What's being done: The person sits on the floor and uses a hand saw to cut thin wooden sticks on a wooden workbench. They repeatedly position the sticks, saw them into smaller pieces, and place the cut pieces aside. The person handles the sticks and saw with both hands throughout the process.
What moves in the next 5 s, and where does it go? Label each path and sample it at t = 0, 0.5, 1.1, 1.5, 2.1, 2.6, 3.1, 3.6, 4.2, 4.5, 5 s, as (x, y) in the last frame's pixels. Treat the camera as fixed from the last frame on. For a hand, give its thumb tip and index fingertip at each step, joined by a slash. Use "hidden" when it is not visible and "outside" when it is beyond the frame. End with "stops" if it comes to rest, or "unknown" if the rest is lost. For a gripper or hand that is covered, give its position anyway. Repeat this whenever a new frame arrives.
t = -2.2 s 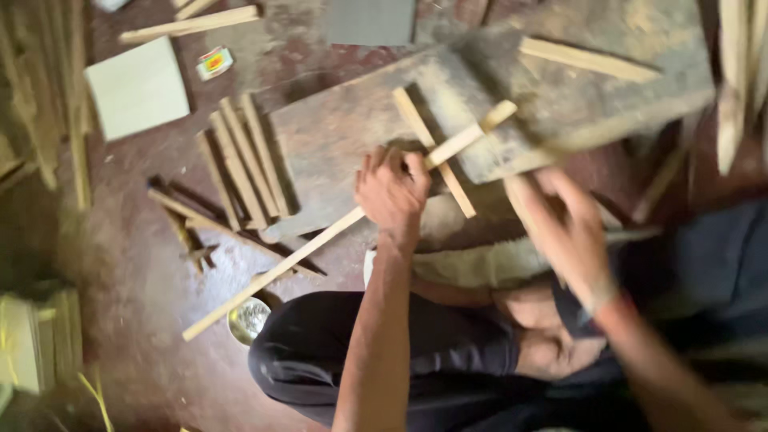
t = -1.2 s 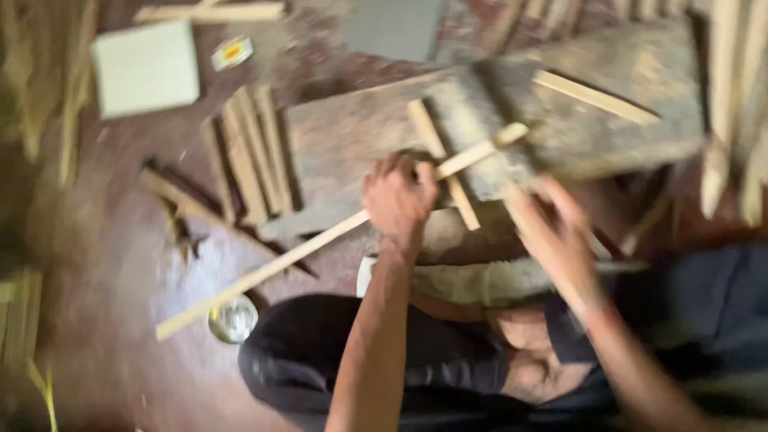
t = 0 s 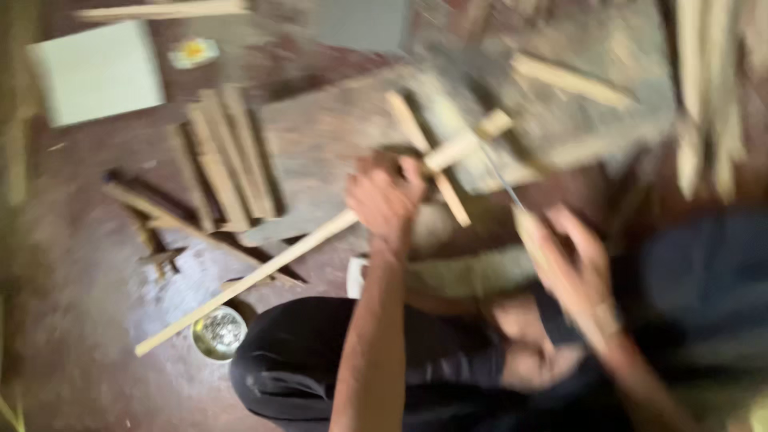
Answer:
long thin wooden stick: (324, 233) (324, 234) (338, 220) (326, 227) (345, 216) (329, 220) (336, 223) (338, 229) (326, 209) (337, 222) (347, 224)
hand saw with wooden handle: (502, 180) (479, 152) (504, 173) (461, 132) (505, 151) (491, 155) (487, 143) (508, 181) (471, 134) (474, 144) (513, 182)
left hand: (405, 151)/(401, 156) (403, 151)/(394, 153) (408, 158)/(400, 163) (397, 148)/(394, 153) (416, 154)/(410, 157) (408, 147)/(402, 152) (405, 153)/(400, 158) (412, 156)/(407, 162) (397, 147)/(387, 151) (400, 163)/(396, 159) (417, 165)/(409, 167)
right hand: (527, 188)/(517, 196) (503, 188)/(507, 196) (509, 193)/(507, 193) (497, 182)/(499, 191) (516, 188)/(514, 191) (506, 168)/(505, 179) (503, 173)/(500, 176) (510, 189)/(511, 183) (502, 184)/(505, 180) (498, 182)/(498, 193) (513, 193)/(509, 196)

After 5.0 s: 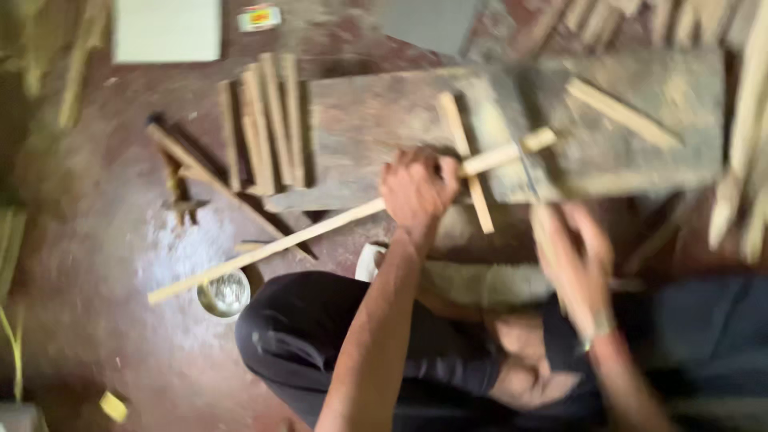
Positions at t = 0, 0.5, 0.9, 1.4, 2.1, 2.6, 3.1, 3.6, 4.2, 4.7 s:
long thin wooden stick: (353, 215) (331, 218) (345, 238) (341, 223) (338, 215) (359, 214) (337, 225) (345, 196) (323, 200) (334, 210)
hand saw with wooden handle: (528, 175) (491, 134) (530, 213) (483, 137) (498, 147) (540, 193) (494, 147) (502, 142) (504, 143) (500, 156)
left hand: (427, 155)/(419, 157) (412, 146)/(406, 152) (413, 161)/(402, 162) (417, 160)/(413, 165) (412, 155)/(408, 159) (429, 164)/(422, 167) (405, 153)/(405, 155) (412, 129)/(405, 147) (408, 122)/(401, 143) (396, 130)/(363, 110)
right hand: (528, 187)/(523, 190) (519, 179)/(521, 179) (515, 190)/(511, 191) (517, 188)/(517, 197) (518, 186)/(518, 190) (520, 187)/(517, 194) (513, 189)/(513, 196) (522, 182)/(523, 187) (520, 182)/(519, 186) (522, 207)/(518, 204)

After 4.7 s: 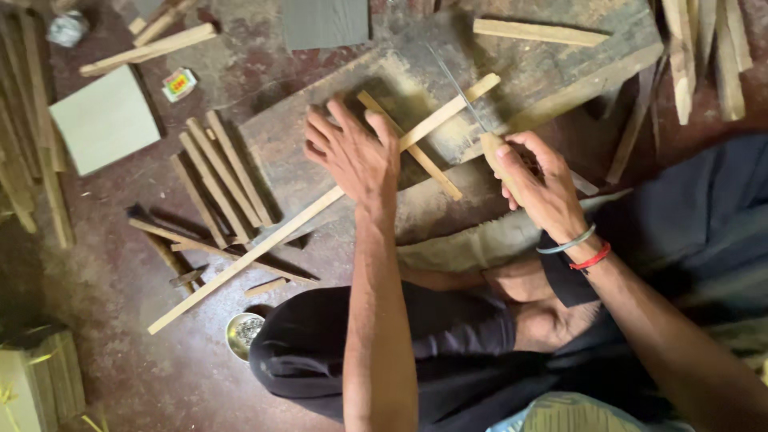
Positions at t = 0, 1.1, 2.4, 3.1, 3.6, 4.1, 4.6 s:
long thin wooden stick: (325, 202) (320, 199) (320, 210) (313, 210) (320, 204) (331, 217) (325, 229)
hand saw with wooden handle: (475, 118) (497, 140) (472, 106) (485, 125) (465, 98) (482, 105) (539, 114)
left hand: (368, 114)/(333, 101) (381, 94)/(328, 60) (387, 116)/(342, 76) (379, 110)/(330, 74) (378, 111)/(327, 81) (365, 116)/(310, 81) (371, 120)/(317, 94)
right hand: (506, 163)/(504, 161) (515, 154)/(520, 168) (515, 167)/(521, 182) (515, 155)/(514, 161) (508, 151)/(513, 164) (506, 128)/(515, 141) (585, 174)/(587, 176)

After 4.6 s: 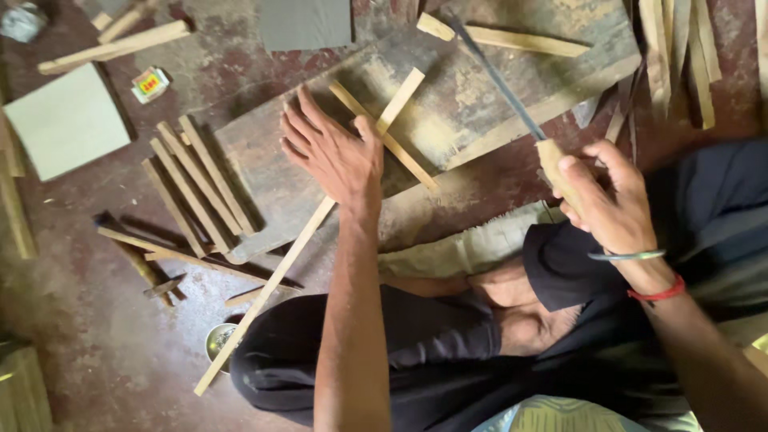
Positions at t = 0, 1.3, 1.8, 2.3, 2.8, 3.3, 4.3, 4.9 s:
long thin wooden stick: (311, 228) (280, 342) (264, 378) (218, 367) (210, 321) (241, 264) (262, 210) (280, 199)
hand saw with wooden handle: (523, 115) hidden hidden hidden (389, 123) (496, 98) outside (448, 11)
short wooden stick: (384, 137) (384, 137) (384, 137) (384, 137) (387, 118) (432, 109) (430, 103) (432, 96)
short wooden stick with tapered end: (526, 42) (526, 42) (526, 42) (526, 42) (526, 42) (526, 42) (524, 38) outside
left hand: (358, 119)/(303, 92) (295, 309)/(301, 294) (309, 306)/(311, 278) (333, 234)/(338, 202) (242, 239)/(239, 216) (328, 173)/(337, 141) (377, 126)/(374, 101) (389, 133)/(383, 96)

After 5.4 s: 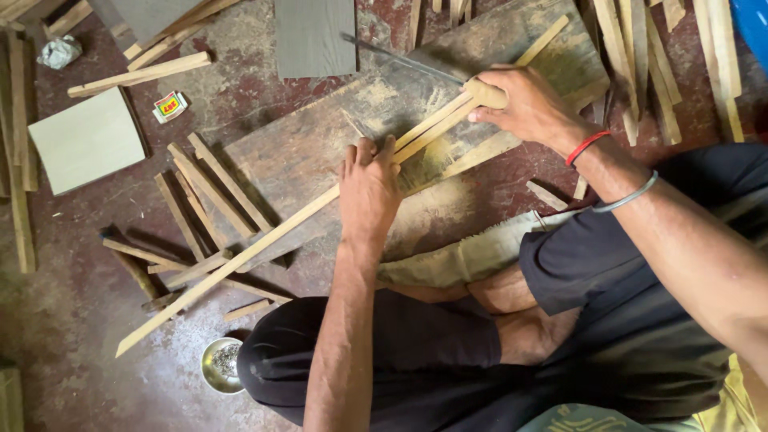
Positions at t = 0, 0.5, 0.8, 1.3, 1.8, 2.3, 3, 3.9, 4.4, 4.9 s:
long thin wooden stick: (293, 223) (292, 217) (296, 210) (309, 195) (302, 200) (284, 214) (296, 204) (295, 194) (298, 197) (300, 190)
hand saw with wooden handle: (437, 72) (464, 66) (456, 70) (472, 62) (493, 56) (412, 83) (423, 69) (454, 53) (497, 69) (516, 90)
short wooden stick: (432, 132) (426, 138) (419, 139) (428, 133) (418, 133) (415, 136) (415, 129) (422, 110) stops
left hand: (395, 170)/(391, 138) (388, 172)/(381, 144) (380, 172)/(378, 142) (378, 164)/(377, 139) (375, 163)/(374, 138) (379, 168)/(374, 140) (370, 168)/(352, 149) (387, 150)/(376, 126) (370, 146)/(373, 139) (372, 144)/(373, 140)
right hand: (470, 119)/(475, 90) (471, 127)/(480, 87) (465, 141)/(490, 77) (475, 134)/(503, 67) (484, 109)/(491, 90) (452, 120)/(441, 82) (471, 101)/(465, 64) (466, 86)/(459, 77) (462, 71)/(454, 66) (477, 72)/(481, 74)

